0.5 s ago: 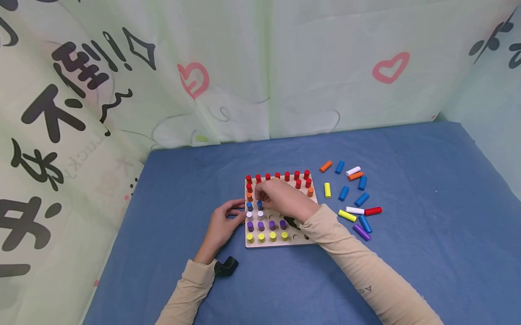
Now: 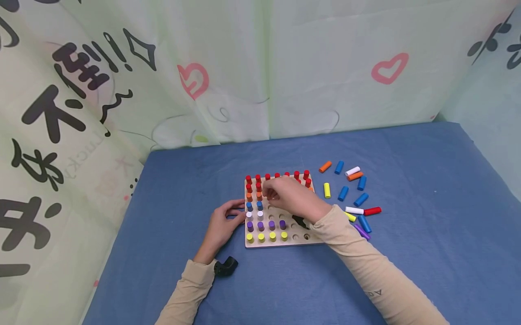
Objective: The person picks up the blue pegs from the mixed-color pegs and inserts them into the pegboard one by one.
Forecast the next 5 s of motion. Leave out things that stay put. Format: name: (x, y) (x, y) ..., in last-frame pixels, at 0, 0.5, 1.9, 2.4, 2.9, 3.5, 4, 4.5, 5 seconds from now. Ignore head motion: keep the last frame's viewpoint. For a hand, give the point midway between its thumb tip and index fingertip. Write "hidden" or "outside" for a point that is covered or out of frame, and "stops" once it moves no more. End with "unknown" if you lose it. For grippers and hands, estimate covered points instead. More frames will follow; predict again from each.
right hand: (273, 200) (284, 198) (318, 192) (329, 190) (337, 194) (342, 196) stops

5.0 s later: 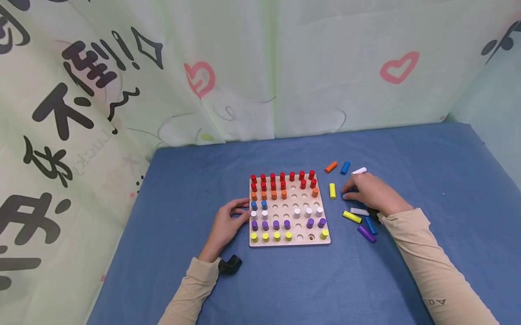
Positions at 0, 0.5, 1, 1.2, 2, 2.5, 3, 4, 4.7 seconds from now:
blue cylindrical peg: (348, 191) (348, 191) (347, 189) (345, 188) (339, 183) (333, 183) (325, 182) (310, 184) (299, 188)
right hand: (347, 196) (347, 197) (347, 194) (346, 193) (341, 186) (336, 186) (329, 186) (314, 187) (304, 191)

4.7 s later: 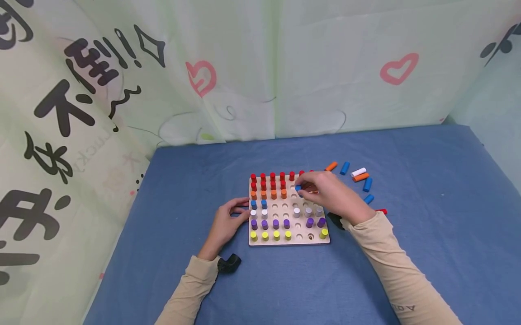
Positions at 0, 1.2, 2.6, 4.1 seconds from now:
blue cylindrical peg: (299, 188) (283, 193) (274, 199) (275, 204)
right hand: (304, 190) (287, 196) (278, 202) (279, 203)

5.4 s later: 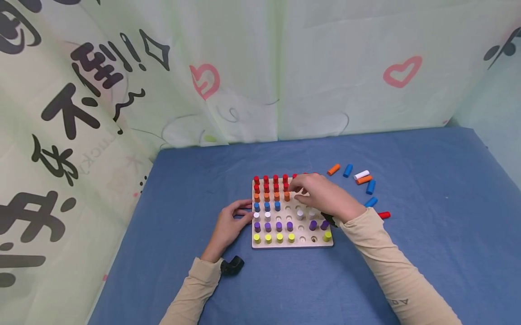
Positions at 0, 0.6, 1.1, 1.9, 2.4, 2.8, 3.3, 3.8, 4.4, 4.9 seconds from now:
right hand: (298, 196) (309, 191) (318, 188) (330, 183) (336, 180) (339, 179) (345, 177) stops

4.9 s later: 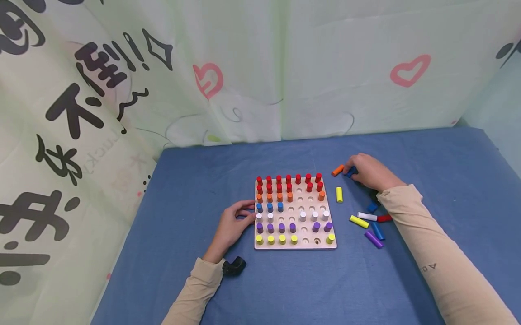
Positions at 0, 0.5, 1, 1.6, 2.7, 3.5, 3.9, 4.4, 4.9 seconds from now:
blue cylindrical peg: (351, 172) (350, 170) (350, 171) (348, 171) (338, 172) (328, 178) (324, 180) (319, 185) (314, 188)
right hand: (352, 175) (352, 174) (352, 173) (350, 173) (341, 175) (332, 181) (326, 183) (323, 187) (318, 191)

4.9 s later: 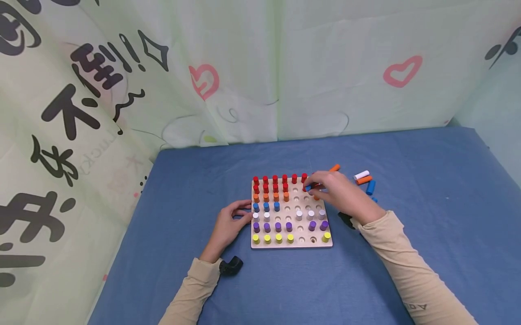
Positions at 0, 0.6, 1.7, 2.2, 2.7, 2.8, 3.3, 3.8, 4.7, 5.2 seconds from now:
blue cylindrical peg: (309, 188) (303, 190) (293, 198) (290, 202) (288, 206) stops
right hand: (314, 190) (307, 193) (298, 199) (295, 202) (292, 206) (292, 206) (291, 207) (292, 205) (308, 201) (321, 199)

